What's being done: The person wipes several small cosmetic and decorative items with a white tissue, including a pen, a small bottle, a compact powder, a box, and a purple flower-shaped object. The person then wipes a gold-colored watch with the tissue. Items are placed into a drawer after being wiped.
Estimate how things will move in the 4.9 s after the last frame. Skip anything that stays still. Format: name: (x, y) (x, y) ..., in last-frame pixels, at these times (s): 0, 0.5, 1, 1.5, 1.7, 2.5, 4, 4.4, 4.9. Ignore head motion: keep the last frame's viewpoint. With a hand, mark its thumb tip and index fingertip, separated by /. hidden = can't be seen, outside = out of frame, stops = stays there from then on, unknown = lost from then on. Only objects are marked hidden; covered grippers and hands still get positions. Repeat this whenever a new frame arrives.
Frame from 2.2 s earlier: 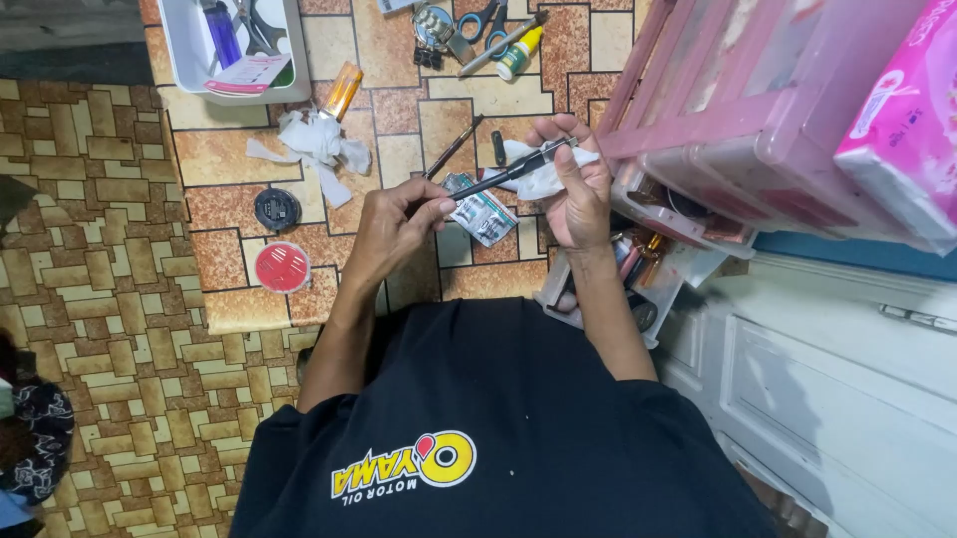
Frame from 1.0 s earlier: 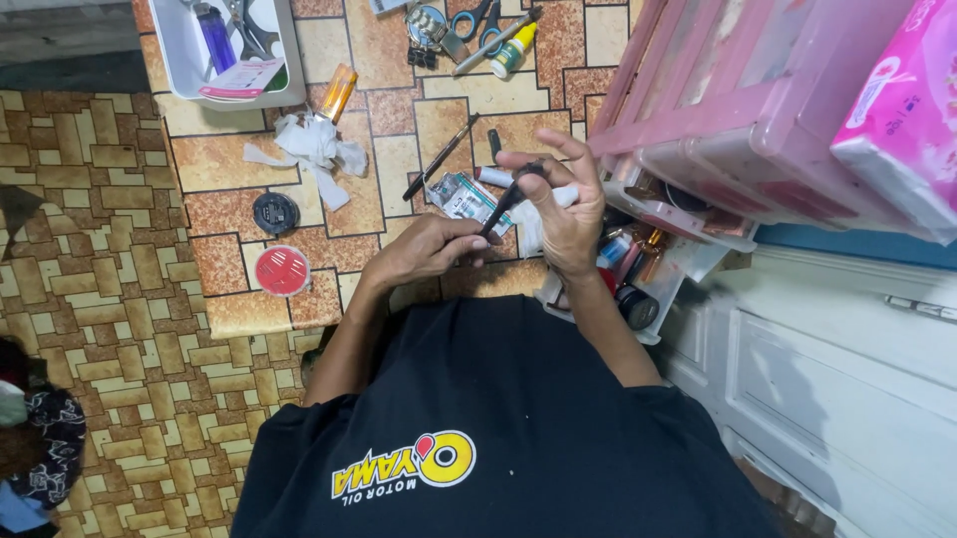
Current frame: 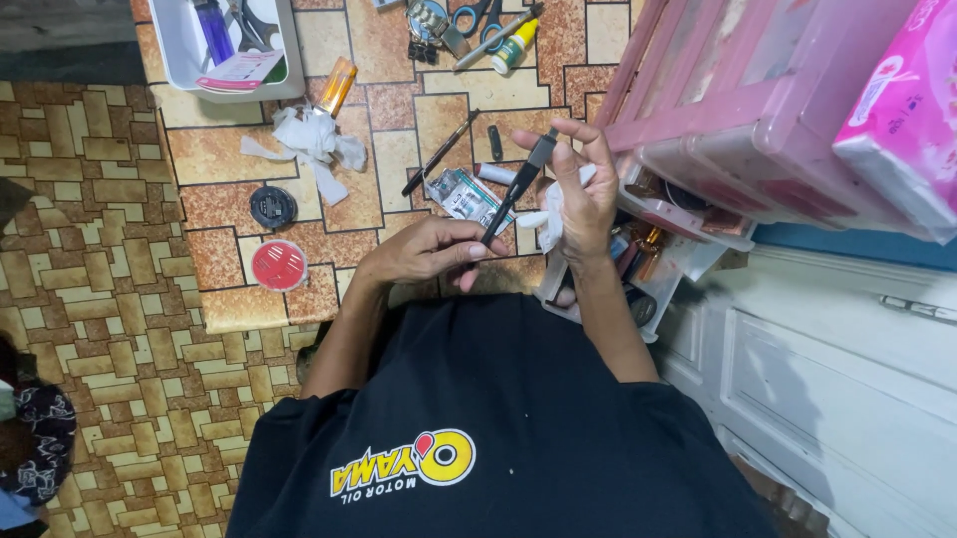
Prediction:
black makeup brush: (516, 188) (521, 184) (519, 187) (527, 180) (527, 185) (661, 273) hidden hidden hidden
small white tissue wad: (552, 211) (557, 211) (566, 206) (555, 211) (561, 216) (709, 341) (634, 272) (564, 231) (553, 224)
slim gray pen: (495, 39) (495, 39) (495, 39) (495, 39) (495, 39) (495, 39) (495, 39) (495, 39) (507, 20)
left hand: (484, 250)/(504, 259) (483, 246)/(486, 261) (479, 225)/(481, 260) (500, 226)/(488, 240) (499, 231)/(488, 237) (534, 263)/(537, 262) (452, 156)/(454, 155) (463, 47)/(466, 52) (471, 49)/(477, 30)
right hand: (562, 146)/(557, 126) (559, 143)/(551, 126) (573, 135)/(567, 120) (566, 140)/(553, 125) (579, 144)/(556, 135) (720, 284)/(718, 278) (604, 241)/(603, 233) (528, 212)/(522, 211) (519, 205)/(514, 202)

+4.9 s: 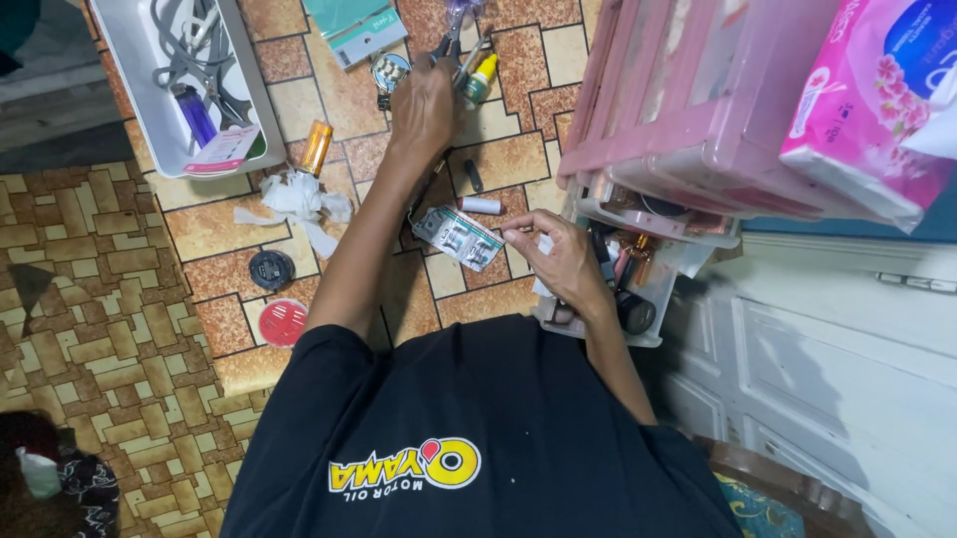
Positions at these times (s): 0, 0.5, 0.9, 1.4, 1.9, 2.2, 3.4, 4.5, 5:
small white tissue wad: (544, 247) (549, 250) (555, 248) (561, 275) (655, 332) (678, 333) (679, 300) (581, 285) (504, 265)
small bottle with yellow cap: (480, 79) (490, 69) (504, 106) (540, 224) (651, 275) (687, 278) (668, 277) hidden (630, 284)
slim gray pen: (473, 57) (493, 42) (480, 82) (514, 176) (573, 290) (609, 269) (621, 273) hidden (596, 271)
left hand: (443, 86)/(446, 68) (463, 81)/(462, 71) (496, 126)/(495, 119) (529, 239)/(537, 226) (543, 325)/(552, 299) (584, 310)/(587, 276) (568, 299)/(578, 282) (536, 263)/(538, 258) (376, 209)/(376, 199)
right hand: (508, 233)/(505, 230) (514, 235)/(510, 236) (521, 233)/(518, 223) (531, 232)/(529, 201) (638, 282)/(653, 262) (673, 281)/(695, 268) (654, 286)/(672, 270) (579, 234)/(559, 220) (484, 213)/(468, 198)

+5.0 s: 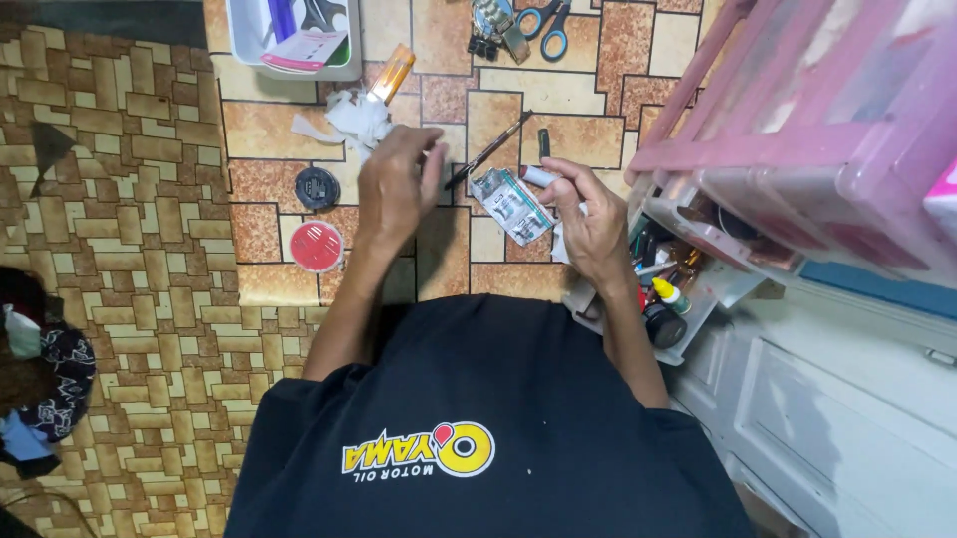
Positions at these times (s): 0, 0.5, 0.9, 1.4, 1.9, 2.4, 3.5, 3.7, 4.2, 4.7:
small white tissue wad: (562, 239) (568, 245) (559, 251) (562, 236) (569, 254) (547, 251) (562, 281) (575, 273) (613, 263) (608, 272)
round black compact with pink powder: (317, 188) (322, 186) (326, 183) (454, 196) (479, 197) (511, 215) (550, 229) (565, 224) (620, 213) (613, 221)
ragged crumpled white tissue: (356, 120) (356, 120) (356, 120) (356, 120) (356, 120) (356, 120) (356, 120) (356, 120) (354, 125) (341, 145)
left hand: (440, 150)/(443, 139) (357, 164)/(339, 142) (347, 195)/(314, 162) (446, 201)/(462, 166) (487, 231)/(481, 158) (519, 238)/(519, 182) (552, 252)/(560, 197) (514, 208)/(510, 150) (366, 143)/(362, 137) (340, 166)/(336, 159)
right hand: (558, 180)/(544, 160) (562, 189)/(552, 173) (553, 192)/(537, 176) (570, 234)/(574, 171) (570, 210)/(557, 186) (514, 221)/(510, 208) (582, 200)/(518, 226) (602, 202)/(538, 199) (653, 201)/(600, 185) (646, 208)/(593, 194)

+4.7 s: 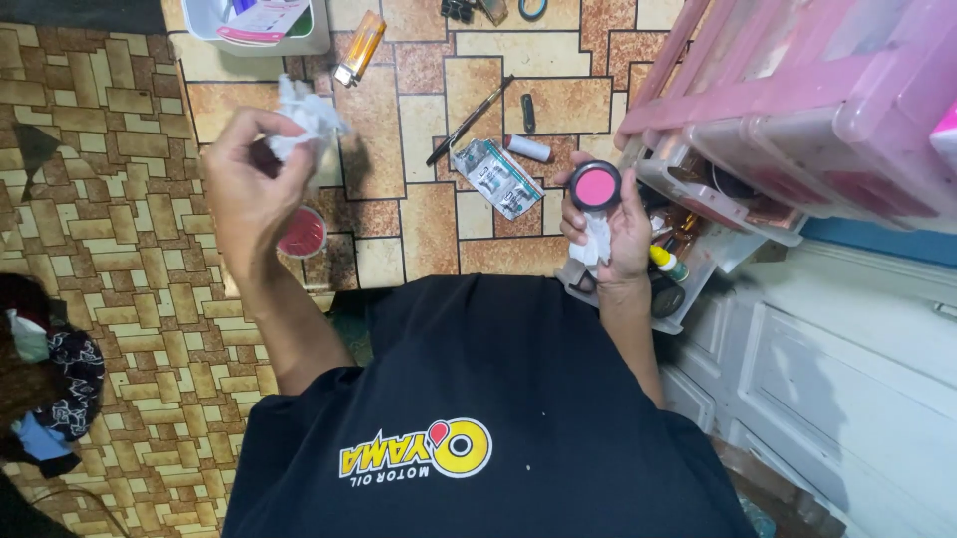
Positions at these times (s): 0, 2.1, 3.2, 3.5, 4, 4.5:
small white tissue wad: (592, 241) (587, 229) (517, 247) (537, 244) (578, 239) (598, 257)
round black compact with pink powder: (595, 187) (593, 179) (500, 206) (510, 200) (537, 202) (537, 202)
teal packet with round sponge: hidden hidden (433, 74) (450, 100) (534, 173) (547, 225)
left hand: (305, 141)/(299, 134) outside (380, 71)/(369, 82) (400, 99)/(405, 105) (490, 150)/(494, 150) (539, 210)/(555, 213)
right hand: (629, 171)/(574, 159) (628, 163)/(576, 143) (495, 194)/(489, 185) (504, 193)/(502, 182) (539, 228)/(575, 159) (573, 222)/(580, 219)

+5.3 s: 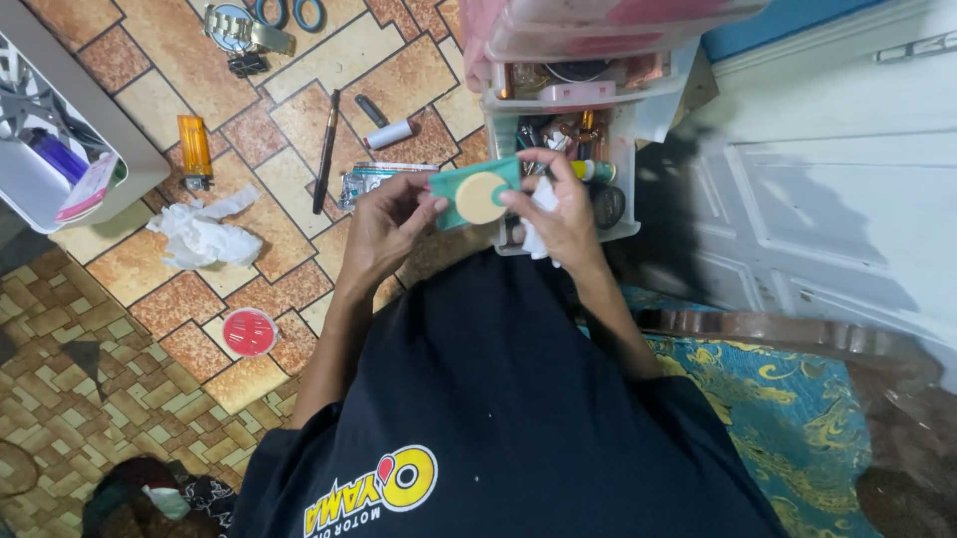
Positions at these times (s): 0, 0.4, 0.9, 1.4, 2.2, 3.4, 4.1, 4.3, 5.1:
small white tissue wad: (540, 218) (600, 191) (603, 182) (614, 168) (420, 175) (466, 208) (557, 156) (545, 151) (475, 199)
teal packet with round sponge: (477, 194) (548, 158) (566, 136) (581, 130) hidden (596, 124) (596, 124) (596, 124) hidden
left hand: (448, 202)/(447, 183) (431, 194)/(429, 171) (419, 190)/(419, 171) (411, 190)/(410, 172) (291, 158)/(281, 136) (417, 200)/(419, 192) (410, 193)/(411, 180) (399, 195)/(400, 182) outside
right hand: (499, 197)/(518, 157) (581, 155)/(600, 146) (595, 145)/(591, 130) (594, 151)/(604, 123) (379, 181)/(362, 153) (419, 200)/(414, 167) (523, 148)/(524, 132) (518, 133)/(525, 122) (431, 189)/(425, 179)

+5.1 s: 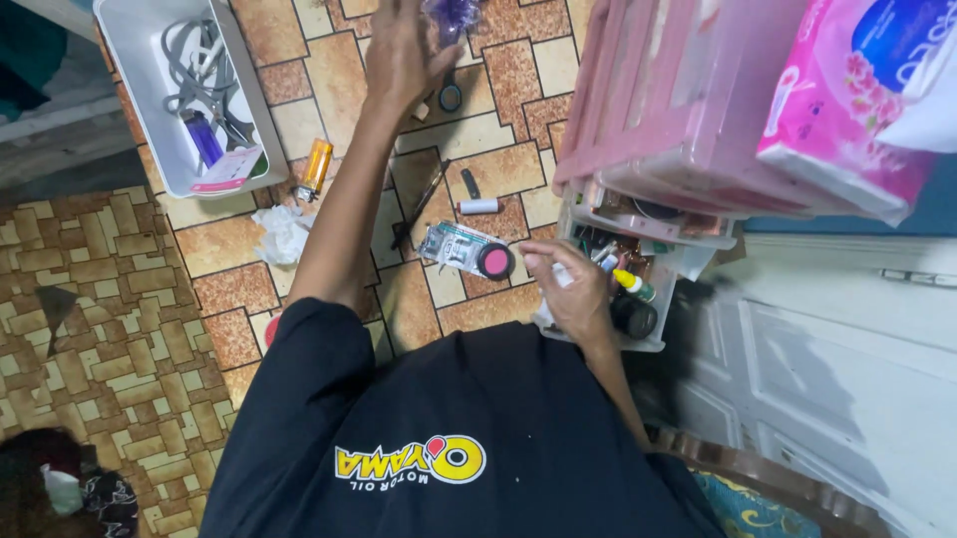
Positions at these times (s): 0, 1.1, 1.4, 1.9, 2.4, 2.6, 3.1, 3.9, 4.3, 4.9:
small white tissue wad: (561, 276) (495, 223) (541, 215) (526, 223) (522, 202) (511, 219) (506, 212) (487, 223) (480, 221) (479, 230)
purple flower ornament: (450, 15) (474, 215) (483, 241) (485, 251) (487, 256) (478, 244) (475, 233) (460, 236) (457, 235) (461, 253)
left hand: (461, 49)/outside (501, 247)/(471, 174) (492, 258)/(465, 192) (493, 272)/(476, 214) (494, 278)/(484, 217) (494, 267)/(468, 203) (494, 262)/(456, 195) (436, 220)/(453, 206) (438, 222)/(463, 207) (442, 226)/(468, 216)
right hand: (528, 257)/(522, 248) (491, 221)/(486, 222) (534, 212)/(542, 205) (509, 213)/(514, 210) (521, 202)/(515, 202) (480, 234)/(503, 198) (493, 217)/(480, 186) (490, 215)/(478, 170) (471, 229)/(455, 193) (460, 242)/(439, 231)

